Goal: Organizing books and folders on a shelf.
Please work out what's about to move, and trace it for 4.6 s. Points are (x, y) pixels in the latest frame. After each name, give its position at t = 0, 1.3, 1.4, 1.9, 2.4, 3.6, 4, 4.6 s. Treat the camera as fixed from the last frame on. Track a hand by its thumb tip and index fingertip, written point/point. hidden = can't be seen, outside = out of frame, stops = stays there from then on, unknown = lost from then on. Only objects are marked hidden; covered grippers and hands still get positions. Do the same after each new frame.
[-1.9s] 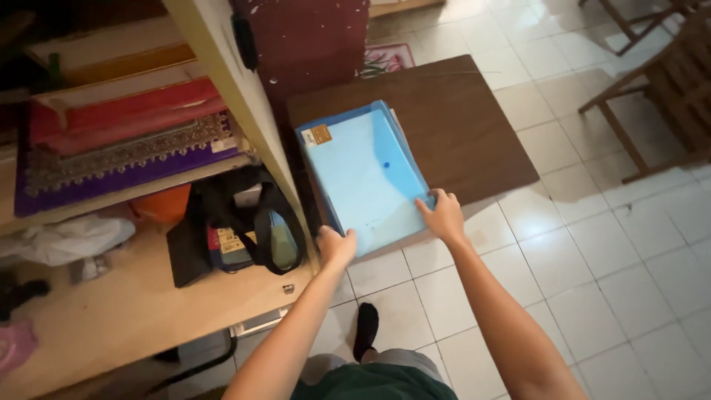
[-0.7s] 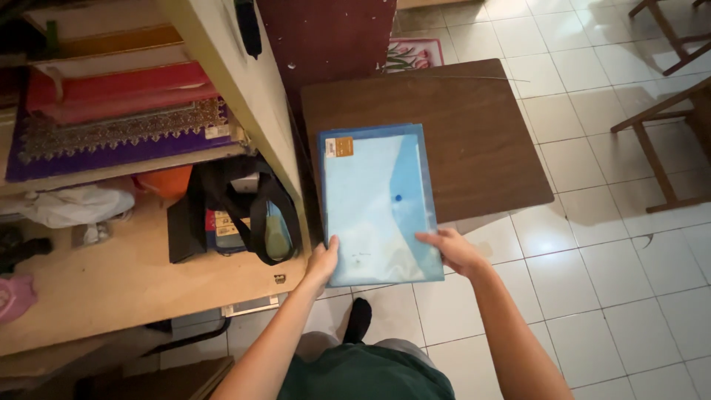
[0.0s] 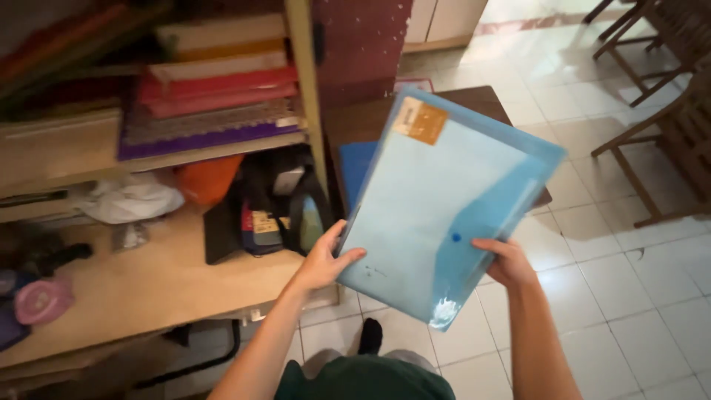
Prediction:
light blue plastic document folder: (442, 209) outside outside outside outside outside outside outside
left hand: (363, 252)/(353, 224) outside outside outside outside outside outside (186, 314)/(191, 258)
right hand: (474, 242)/(466, 227) (1, 140)/(29, 108) outside outside outside outside (2, 57)/outside (218, 258)/(166, 226)

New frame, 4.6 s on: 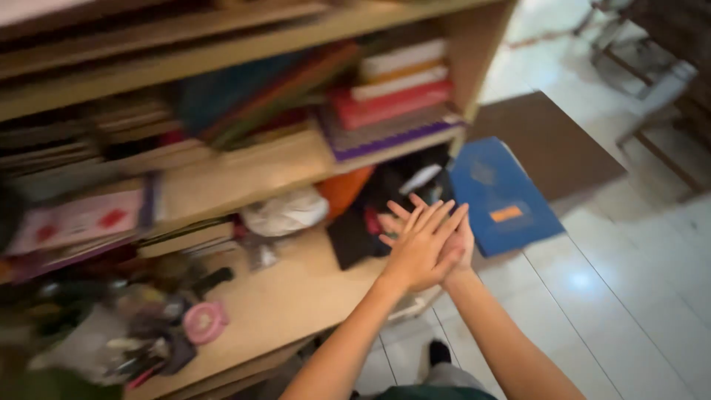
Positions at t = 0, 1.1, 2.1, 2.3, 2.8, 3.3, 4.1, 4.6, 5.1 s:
dark blue report book with gold emblem: (500, 196) (495, 193) (525, 266) (472, 287) (338, 243) (296, 140) (253, 78) (218, 70) (205, 83)
left hand: (460, 249)/(458, 204) (465, 231)/(456, 239) (457, 286)/(453, 274) (385, 325)/(381, 302) (233, 386)/(226, 330) (230, 270)/(185, 248) (177, 130)/(175, 122) (179, 115)/(156, 96) (174, 124)/(152, 110)
right hand: (468, 205)/(412, 190) (543, 201)/(545, 193) (575, 245)/(552, 239) (525, 271)/(502, 260) (397, 237)/(376, 218) (325, 150)/(322, 135) (267, 78)/(258, 81) (255, 53)/(272, 71) (265, 85)/(233, 64)

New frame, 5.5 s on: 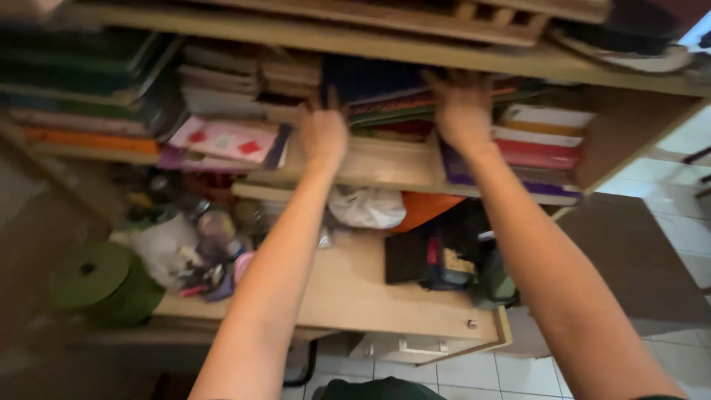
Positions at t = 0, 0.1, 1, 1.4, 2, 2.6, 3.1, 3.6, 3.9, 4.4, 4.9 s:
stack of small notebooks with pink packet: (226, 142) (226, 142) (226, 142) (227, 148) (233, 177) (295, 189) (280, 181) (280, 82) (252, 53) (221, 41) (228, 37)
left hand: (348, 110)/(329, 89) (357, 140)/(340, 110) (206, 192)/(196, 191) (201, 160)/(196, 166) (225, 179)/(190, 179) (272, 211)/(246, 188) (252, 205)/(245, 192) (267, 141)/(222, 96) (230, 82)/(190, 48) (234, 78)/(201, 32) (240, 65)/(213, 29)
right hand: (438, 94)/(426, 72) (434, 107)/(425, 77) (227, 181)/(233, 137) (235, 172)/(224, 138) (249, 214)/(227, 169) (290, 209)/(295, 179) (283, 224)/(293, 178) (285, 109)/(290, 84) (255, 50)/(256, 51) (222, 15)/(223, 7) (238, 46)/(234, 11)

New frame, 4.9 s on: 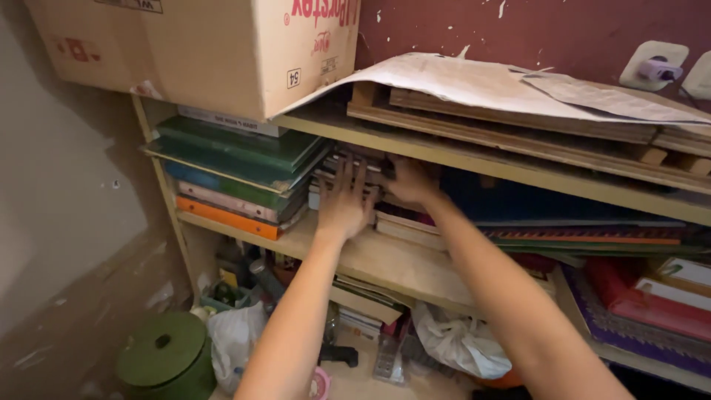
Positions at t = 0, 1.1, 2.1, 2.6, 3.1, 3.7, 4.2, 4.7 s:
left hand: (374, 191)/(361, 161) (370, 201)/(355, 176) outside unknown
right hand: (375, 175)/(378, 149) (368, 173)/(377, 146) outside unknown

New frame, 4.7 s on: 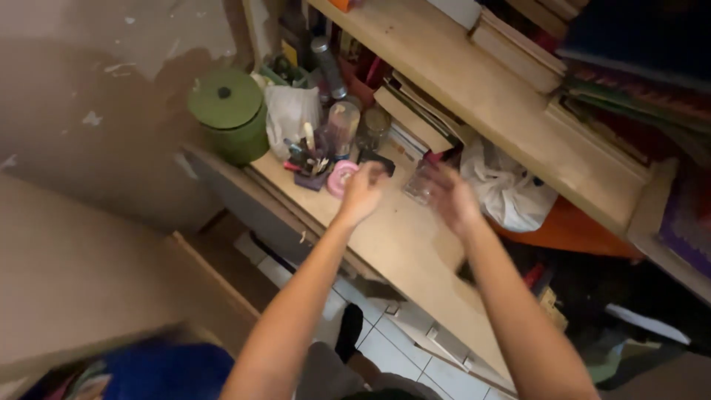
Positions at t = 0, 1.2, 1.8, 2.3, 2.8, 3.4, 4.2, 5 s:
stack of notebooks with brown cover: (418, 114) (418, 99) (431, 109) (431, 109) (438, 97) (417, 139) (397, 179) (411, 241)
small white box with astronaut picture: hidden hidden hidden hidden (463, 75) (446, 116) (432, 165) (446, 215)
left hand: (384, 178)/(383, 169) (438, 90)/(428, 93) (431, 133)/(423, 138) (420, 116)/(418, 130) (443, 86)/(433, 91) (408, 154)/(398, 158) (339, 156)/(344, 172) (378, 242)/(368, 222)
right hand: (448, 168)/(433, 162) (436, 195)/(427, 192) (439, 209)/(429, 205) (459, 148)/(430, 154) (473, 134)/(434, 131) (469, 149)/(452, 157) (428, 213)/(423, 207) (453, 266)/(445, 235)

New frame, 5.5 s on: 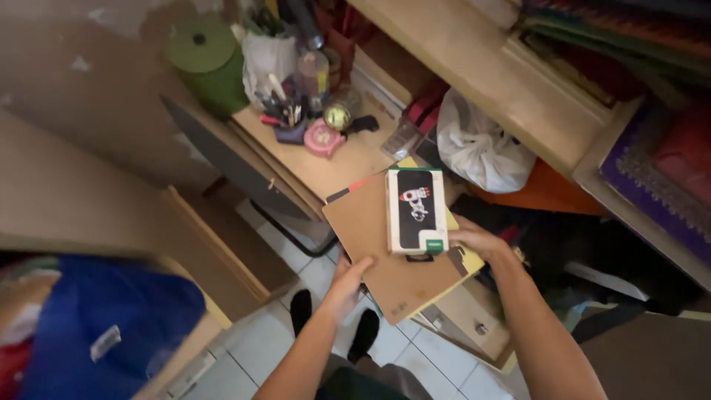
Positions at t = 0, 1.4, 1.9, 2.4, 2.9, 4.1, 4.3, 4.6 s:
stack of notebooks with brown cover: (398, 242) (392, 231) (392, 229) (392, 229) (392, 229) (386, 228) (389, 231) (385, 234)
small white box with astronaut picture: (417, 211) (407, 203) (561, 358) (625, 334) (615, 344) stops
left hand: (372, 259)/(357, 238) (374, 247)/(354, 239) (556, 354)/(561, 334) outside/(648, 393) (617, 364)/(622, 353) (378, 265)/(370, 260) (376, 265)/(362, 262) (374, 266)/(358, 262)
right hand: (441, 235)/(433, 217) (387, 234)/(433, 193) (554, 384)/(625, 374) (629, 358)/(695, 365) outside (421, 254)/(449, 226) (421, 257)/(447, 229) (414, 262)/(443, 241)

